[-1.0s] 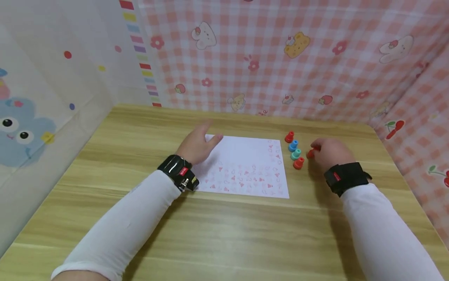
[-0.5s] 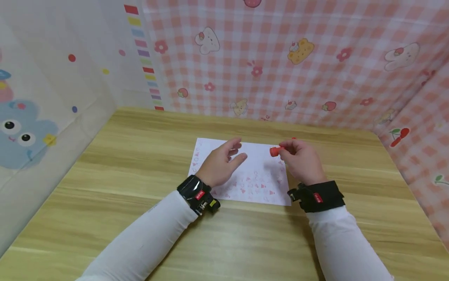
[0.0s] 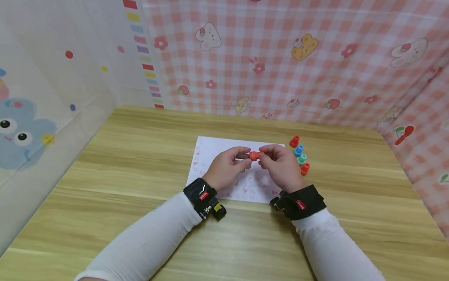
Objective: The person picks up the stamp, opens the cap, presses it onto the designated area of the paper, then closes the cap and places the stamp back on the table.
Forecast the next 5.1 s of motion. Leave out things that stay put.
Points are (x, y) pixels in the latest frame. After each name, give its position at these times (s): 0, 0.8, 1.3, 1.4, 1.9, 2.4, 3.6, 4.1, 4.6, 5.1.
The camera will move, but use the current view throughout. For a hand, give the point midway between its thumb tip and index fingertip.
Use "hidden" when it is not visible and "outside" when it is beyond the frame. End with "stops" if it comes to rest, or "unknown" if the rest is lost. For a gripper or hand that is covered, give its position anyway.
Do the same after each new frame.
right hand: (256, 153) (249, 156) (249, 157) stops

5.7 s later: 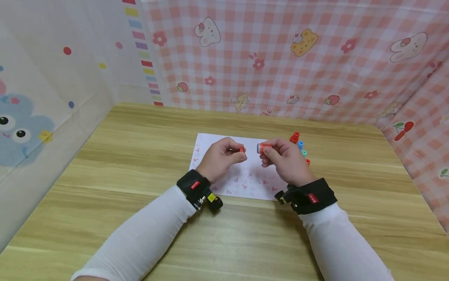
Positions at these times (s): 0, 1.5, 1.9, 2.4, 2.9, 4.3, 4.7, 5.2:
small red stamp: (263, 148) (268, 138) stops
right hand: (257, 149) (265, 136) stops

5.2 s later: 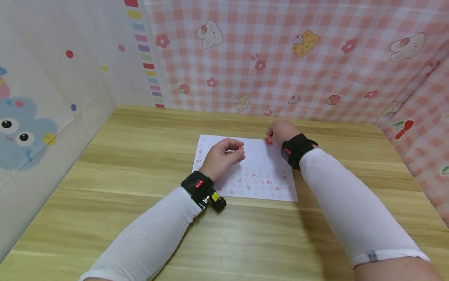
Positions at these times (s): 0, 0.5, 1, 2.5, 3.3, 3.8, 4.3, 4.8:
small red stamp: (269, 140) (268, 133) (254, 151) (252, 152) (251, 153) (267, 141) (316, 130) (326, 141)
red stamp cap: (241, 148) (242, 147) (245, 149) (247, 151) (246, 152) (262, 142) (313, 133) (324, 143)
right hand: (266, 136) (265, 134) (253, 148) (251, 151) (250, 152) (266, 139) (311, 125) (321, 137)

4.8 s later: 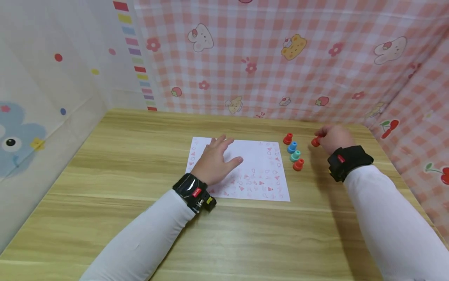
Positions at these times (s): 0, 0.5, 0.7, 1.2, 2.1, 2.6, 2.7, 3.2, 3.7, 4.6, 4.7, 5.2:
small red stamp: (299, 164) (299, 164) (299, 164) (299, 164) (299, 164) (297, 166) (297, 166) (289, 165) (263, 151) (243, 153) stops
red stamp cap: (297, 167) (297, 167) (297, 167) (297, 167) (297, 167) (296, 169) (296, 169) (287, 168) (259, 152) (239, 153) stops
right hand: (312, 137) (312, 141) (311, 141) (309, 139) (296, 153) (293, 165) (293, 165) (286, 163) (263, 152) (243, 152) stops

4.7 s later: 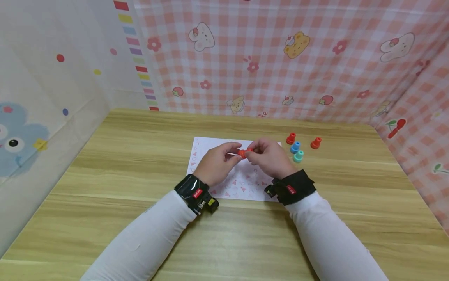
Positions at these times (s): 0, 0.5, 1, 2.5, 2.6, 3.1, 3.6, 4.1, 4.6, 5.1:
small red stamp: (245, 154) (242, 154) (244, 151) (245, 152) (245, 152) (245, 152) (246, 151) (250, 146) (262, 140) (274, 136)
red stamp cap: (241, 154) (238, 154) (238, 151) (238, 152) (238, 152) (238, 152) (240, 151) (235, 147) stops
right hand: (244, 153) (242, 153) (239, 153) (241, 154) (241, 154) (240, 154) (241, 154) (247, 145) (257, 139) (269, 136)

